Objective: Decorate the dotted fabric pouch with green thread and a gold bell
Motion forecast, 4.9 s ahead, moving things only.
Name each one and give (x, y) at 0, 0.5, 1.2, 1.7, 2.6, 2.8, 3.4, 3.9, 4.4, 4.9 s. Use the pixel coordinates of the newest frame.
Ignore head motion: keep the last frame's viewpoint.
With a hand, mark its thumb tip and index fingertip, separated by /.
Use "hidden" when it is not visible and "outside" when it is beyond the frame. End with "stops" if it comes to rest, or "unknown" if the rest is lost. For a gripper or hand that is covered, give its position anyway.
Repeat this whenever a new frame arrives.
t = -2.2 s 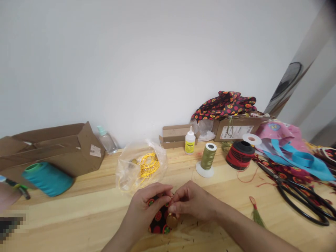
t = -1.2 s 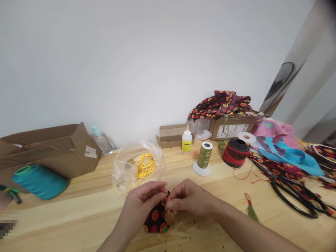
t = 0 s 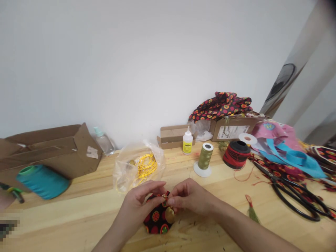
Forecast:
gold bell: (170, 215) (170, 214) (169, 211) (169, 212) (171, 205) (170, 204) (168, 203) (170, 213) (170, 215) (170, 217)
left hand: (162, 198)/(166, 185) (162, 197)/(165, 185) (165, 202)/(168, 190) (167, 198)/(166, 187) (168, 190)/(159, 212) (165, 189)/(162, 208) (163, 186)/(165, 191) (169, 193)/(172, 191) (165, 192)/(168, 189) (167, 196)/(169, 190)
right hand: (168, 202)/(171, 211) (168, 202)/(170, 210) (166, 199)/(167, 205) (166, 201)/(166, 205) (167, 196)/(165, 201) (169, 196)/(165, 200) (167, 193)/(165, 200) (167, 203)/(169, 211) (166, 206)/(168, 214) (167, 208)/(167, 215)

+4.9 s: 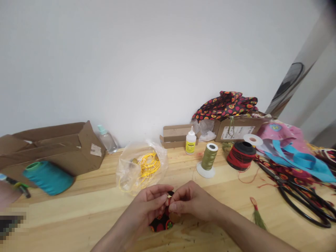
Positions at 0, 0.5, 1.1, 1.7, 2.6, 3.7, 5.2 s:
gold bell: (174, 217) (174, 215) (173, 213) (173, 215) (174, 201) hidden (172, 193)
left hand: (170, 196)/(172, 189) (169, 195)/(171, 188) (166, 194)/(170, 187) (167, 194)/(170, 188) (176, 201)/(182, 196) (178, 202)/(180, 212) (172, 203)/(175, 194)
right hand: (171, 208)/(170, 215) (171, 207)/(170, 213) (170, 203)/(170, 208) (170, 206)/(169, 211) (171, 192)/(171, 194) (169, 196)/(167, 200) (174, 181)/(179, 192)

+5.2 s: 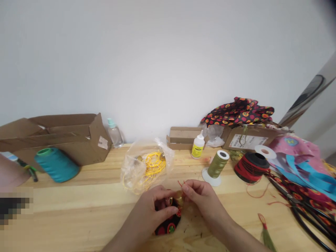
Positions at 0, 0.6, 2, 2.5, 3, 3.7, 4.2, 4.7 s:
black dotted fabric pouch: (169, 222) (167, 215) (160, 220) (160, 221) (163, 227) (163, 226) (164, 227) (161, 224)
gold bell: (178, 197) (177, 203) (173, 211) stops
left hand: (177, 208)/(179, 198) (178, 213)/(174, 211) (171, 195)/(173, 188) (173, 199)/(175, 191) (176, 210)/(177, 193) (173, 208)/(181, 213) (175, 203)/(180, 213) (174, 204)/(171, 205)
right hand: (182, 185)/(185, 198) (179, 189)/(182, 199) (174, 197)/(177, 206) (174, 198)/(174, 206) (175, 200)/(174, 206) (173, 202)/(170, 206) (173, 202)/(169, 208) (172, 203)/(169, 201)

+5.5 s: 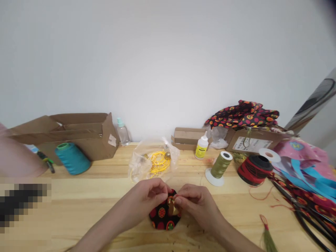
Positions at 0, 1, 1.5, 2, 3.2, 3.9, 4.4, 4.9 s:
black dotted fabric pouch: (164, 213) (157, 214) (157, 216) (157, 218) (155, 211) (157, 211) (156, 211) (154, 211)
gold bell: (174, 206) (168, 204) (168, 204) (165, 203) (165, 197) (166, 199) (165, 199) (164, 196)
left hand: (167, 196)/(167, 201) (163, 192)/(161, 195) (169, 191)/(166, 194) (166, 191)/(166, 198) (161, 191)/(161, 191) (162, 190)/(160, 190) (163, 190)/(164, 190) (161, 191)/(163, 190)
right hand: (176, 198)/(172, 203) (164, 194)/(162, 199) (160, 197)/(158, 196) (156, 194)/(156, 194) (162, 193)/(157, 190) (163, 194)/(163, 195) (164, 190)/(161, 190) (166, 185)/(166, 188)

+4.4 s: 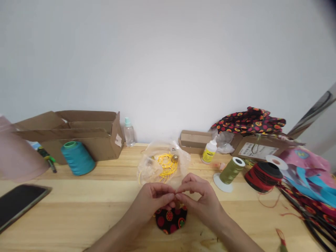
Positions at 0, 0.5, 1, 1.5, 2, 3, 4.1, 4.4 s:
black dotted fabric pouch: (171, 218) (169, 218) (169, 219) (168, 219) (168, 221) (168, 219) (163, 226) (163, 227)
left hand: (177, 195)/(177, 195) (176, 196)/(176, 194) (177, 199)/(176, 198) (175, 196)/(175, 186) (178, 197)/(176, 187) (173, 190)/(173, 194) (175, 196)/(176, 199) (175, 195)/(176, 201)
right hand: (178, 195)/(175, 195) (180, 190)/(180, 193) (183, 188)/(184, 192) (177, 197)/(175, 199) (177, 197)/(175, 199) (178, 194)/(178, 196) (176, 201)/(171, 192) (176, 195)/(174, 196)

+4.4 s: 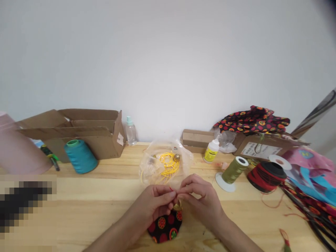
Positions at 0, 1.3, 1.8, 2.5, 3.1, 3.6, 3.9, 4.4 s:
black dotted fabric pouch: (165, 225) (163, 220) (164, 220) (165, 215) (163, 217) (164, 219) (164, 215) (166, 215)
gold bell: (177, 205) (172, 200) (175, 204) (176, 198) (174, 200) (174, 202) (177, 199) (178, 199)
left hand: (178, 194)/(179, 200) (169, 192)/(174, 194) (173, 194)/(177, 197) (170, 193)/(175, 194) (171, 192)/(176, 194) (171, 191)/(176, 194) (170, 191)/(176, 193) (170, 199)/(177, 206)
right hand: (179, 194)/(177, 195) (172, 202)/(169, 190) (175, 196)/(172, 192) (177, 191)/(175, 188) (176, 193)/(172, 192) (177, 190)/(175, 193) (180, 187)/(180, 192) (182, 186)/(184, 191)

